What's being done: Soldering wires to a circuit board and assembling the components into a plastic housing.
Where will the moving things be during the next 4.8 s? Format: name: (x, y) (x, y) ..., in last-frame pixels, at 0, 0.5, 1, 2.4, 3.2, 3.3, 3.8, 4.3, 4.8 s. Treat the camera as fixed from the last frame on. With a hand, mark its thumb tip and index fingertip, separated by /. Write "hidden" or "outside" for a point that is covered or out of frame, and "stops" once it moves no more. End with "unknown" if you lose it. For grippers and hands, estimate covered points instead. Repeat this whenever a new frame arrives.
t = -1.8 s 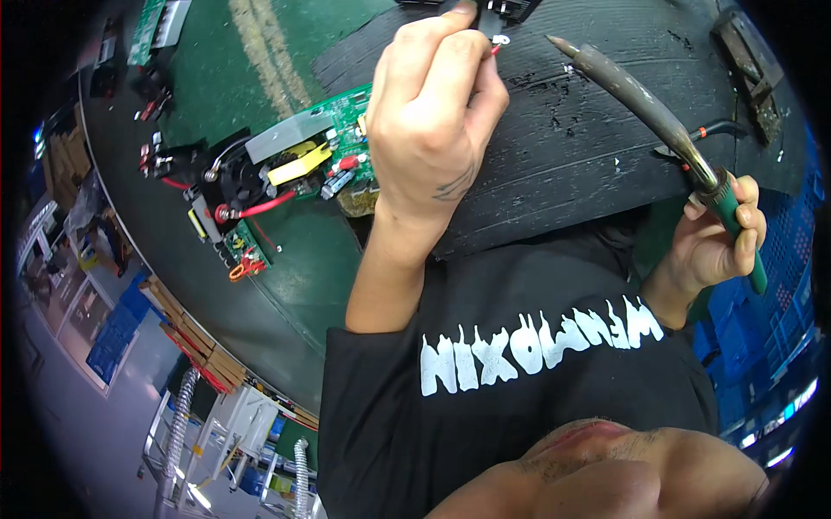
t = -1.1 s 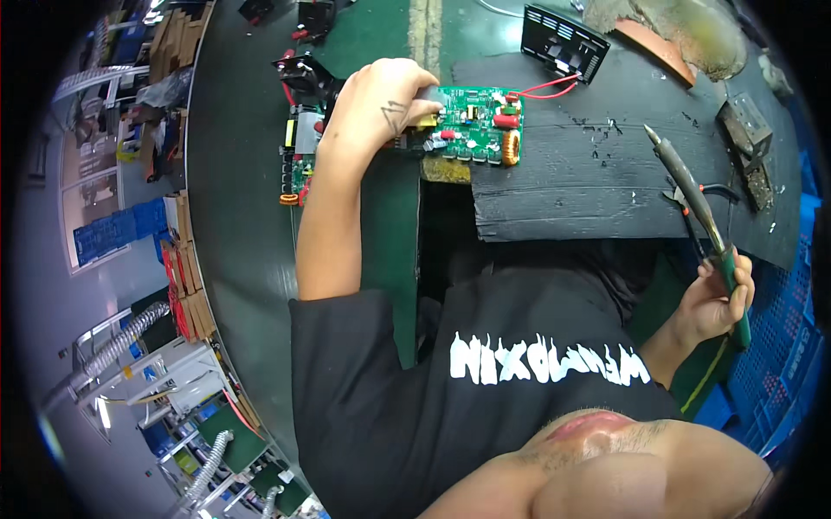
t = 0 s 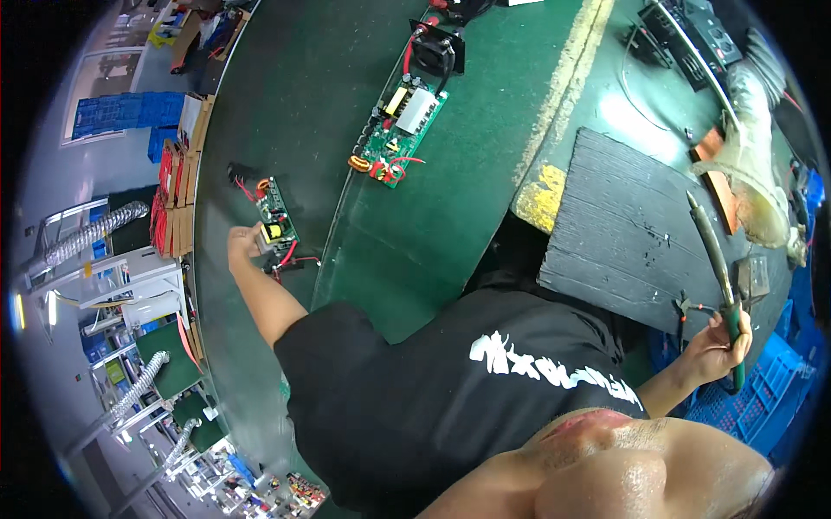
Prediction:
green-handled soldering iron: (719, 275) (712, 285) (724, 320) (729, 323) (725, 320) (723, 318) (726, 343) (725, 348) (731, 341)
green circuit board with fan and red wires: (274, 218) (406, 338) (406, 338) (406, 338) (406, 338) (406, 338) (406, 338) hidden hidden
black plastic socket panel: (241, 174) (408, 281) (408, 281) (408, 281) (408, 281) (408, 281) (408, 281) hidden hidden
green circuit board with fan and red wires: (400, 130) (413, 126) (403, 133) (629, 122) stops
black plastic socket panel: hidden (649, 48) (649, 48) (649, 48) (649, 48) (649, 48) (649, 48) (685, 83) (696, 180)
black work mat: (643, 234) (643, 234) (643, 234) (675, 260) (682, 242) (687, 241) (688, 248) stops
left hand: (259, 223)/(257, 235) (432, 112)/(409, 72) (418, 105)/(391, 89) (592, 264)/(611, 244) (597, 235)/(618, 222) (598, 232)/(622, 218) (654, 127)/(658, 114) (659, 73)/(664, 73) (665, 152)/(659, 141)
right hand: (743, 344)/(739, 313) (736, 345)/(733, 323) (737, 371)/(737, 350) (743, 373)/(744, 352) (739, 368)/(740, 350) (738, 366)/(738, 347) (736, 391)/(737, 370) (730, 397)/(734, 374) (736, 396)/(740, 372)

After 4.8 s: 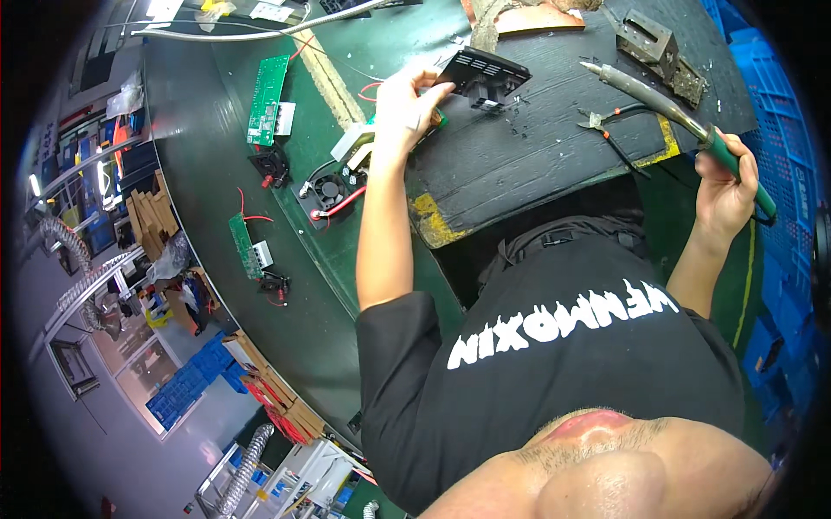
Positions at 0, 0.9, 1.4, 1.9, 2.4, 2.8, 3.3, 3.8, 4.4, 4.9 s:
green-handled soldering iron: (688, 125) (677, 134) (670, 135) (670, 128) (660, 122) (647, 134) (616, 140) (606, 138) (599, 137) (599, 135)
black plastic socket panel: (484, 77) (485, 101) stops
silver solder wire: (361, 73) (359, 71) (319, 64) (258, 101) (300, 169) (395, 160) (400, 132) (401, 123) stops
left hand: (451, 88)/(442, 84) (425, 76)/(423, 66) (376, 74)/(377, 61) (334, 124)/(312, 125) (374, 198)/(357, 191) (487, 167)/(479, 155) (493, 146)/(487, 137) (498, 123)/(486, 124) (482, 140)/(476, 135) (497, 122)/(484, 121)
right hand: (748, 163)/(728, 138) (739, 173)/(718, 145) (735, 171)/(714, 145) (733, 164)/(711, 138) (725, 151)/(703, 130) (715, 160)/(691, 141) (682, 152)/(659, 140) (670, 145)/(648, 135) (662, 142)/(640, 133) (662, 141)/(638, 132)

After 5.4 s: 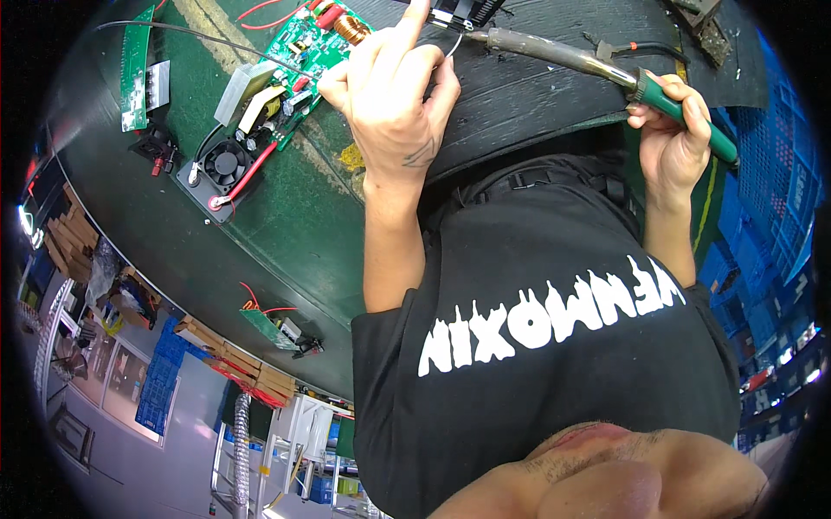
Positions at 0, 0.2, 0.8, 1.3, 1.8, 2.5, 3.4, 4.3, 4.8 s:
green-handled soldering iron: (610, 73) (611, 72) (616, 78) (631, 71) (618, 69) (623, 65) (651, 3) (646, 24) (665, 64)
green circuit board with fan and red wires: (273, 328) (273, 328) (273, 328) (273, 328) (273, 328) (273, 328) (326, 356) (328, 313) (360, 312)
silver solder wire: (293, 67) (293, 67) (293, 64) (292, 62) (293, 62) (284, 76) hidden (280, 116) (253, 89)
left hand: (439, 67)/(435, 59) (444, 61)/(437, 54) (439, 55)/(434, 49) (477, 36)/(464, 31) (453, 48)/(435, 49) (455, 47)/(437, 48) (333, 350)/(293, 344) (372, 275)/(311, 290) (237, 82)/(221, 62)
right hand: (693, 106)/(665, 87) (694, 106)/(666, 86) (702, 114)/(675, 94) (715, 114)/(689, 88) (706, 110)/(678, 87) (710, 108)/(684, 84) (733, 58)/(711, 42) (726, 64)/(704, 43) (731, 104)/(713, 81)

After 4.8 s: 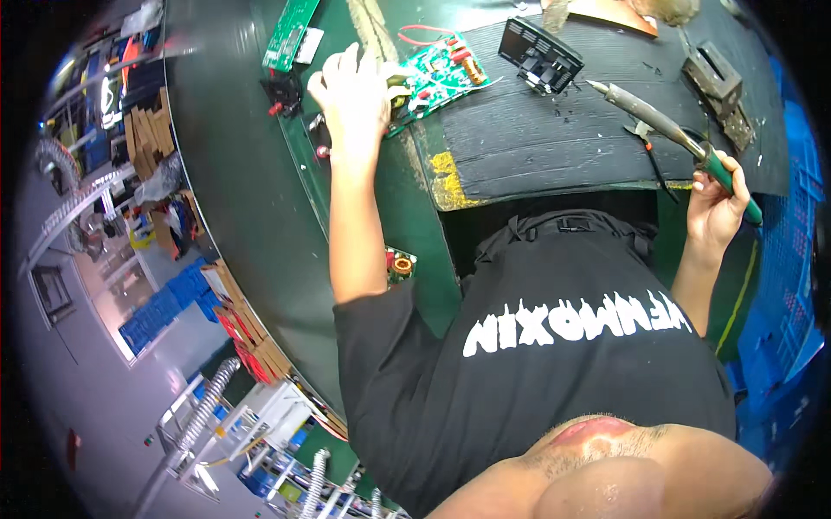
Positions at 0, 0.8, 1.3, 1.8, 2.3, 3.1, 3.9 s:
green-handled soldering iron: (688, 143) (683, 144) (707, 143) (706, 152) (698, 142) (702, 151) (701, 154)
silver solder wire: (383, 84) (414, 44) (420, 27) (420, 27) (393, 30) (392, 71) (416, 22)
left hand: (378, 72)/(372, 52) (430, 70)/(421, 58) (508, 43)/(500, 27) (490, 25)/(489, 4) (415, 80)/(420, 71) (398, 78)/(400, 69) (403, 46)/(384, 49)
right hand: (739, 176)/(725, 156) (735, 180)/(720, 160) (753, 190)/(741, 167) (753, 200)/(742, 177) (747, 184)/(733, 160) (744, 191)/(730, 166) (744, 194)/(732, 172)

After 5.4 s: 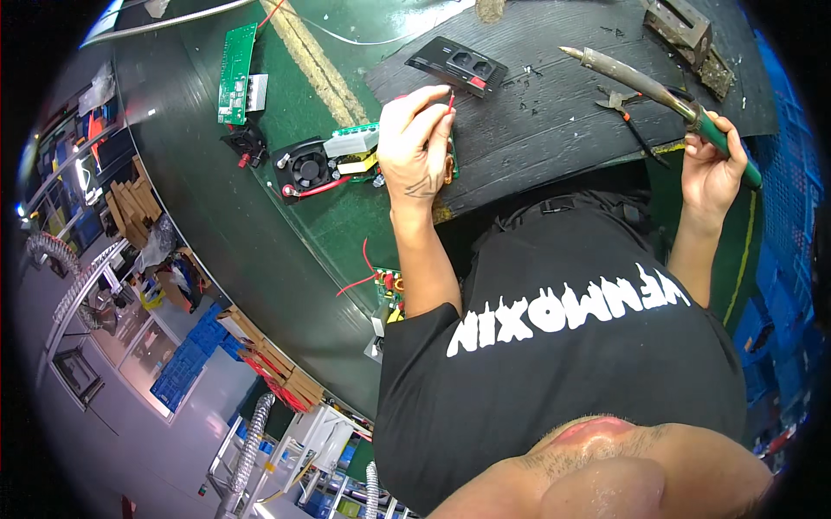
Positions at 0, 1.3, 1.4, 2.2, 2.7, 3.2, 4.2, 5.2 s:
green-handled soldering iron: (675, 104) (677, 111) (679, 113) (673, 113) (635, 111) (616, 109) (608, 105) (605, 109)
black plastic socket panel: (457, 65) (460, 42) (460, 50) (475, 71) stops
left hand: (456, 116)/(449, 106) (449, 56)/(447, 37) (456, 59)/(449, 41) (385, 60)/(374, 52) (478, 112)/(474, 104) (488, 80)/(484, 70) (482, 98)/(478, 92) (482, 83)/(473, 84)
right hand: (733, 138)/(716, 119) (733, 146)/(716, 126) (734, 148)/(717, 127) (730, 146)/(712, 125) (701, 131)/(677, 115) (684, 125)/(658, 112) (672, 118)/(646, 105) (670, 123)/(644, 111)

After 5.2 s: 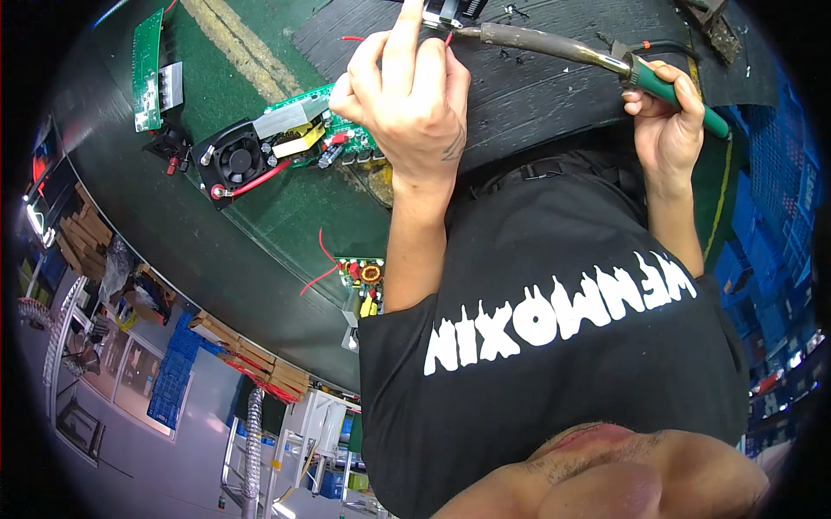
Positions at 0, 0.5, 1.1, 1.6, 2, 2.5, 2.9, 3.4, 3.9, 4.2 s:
green-handled soldering iron: (605, 61) (606, 59) (606, 62) (607, 64) (609, 64) (626, 59) (629, 60) (629, 59) (639, 61) (643, 62)
left hand: (453, 26)/(442, 27) (462, 24)/(449, 26) (457, 33)/(444, 37) (460, 30)/(445, 31) (462, 31)/(447, 31) (456, 34)/(442, 41) (458, 36)/(446, 39) (469, 39)/(453, 40) (447, 47)/(448, 33) (374, 64)/(358, 48)

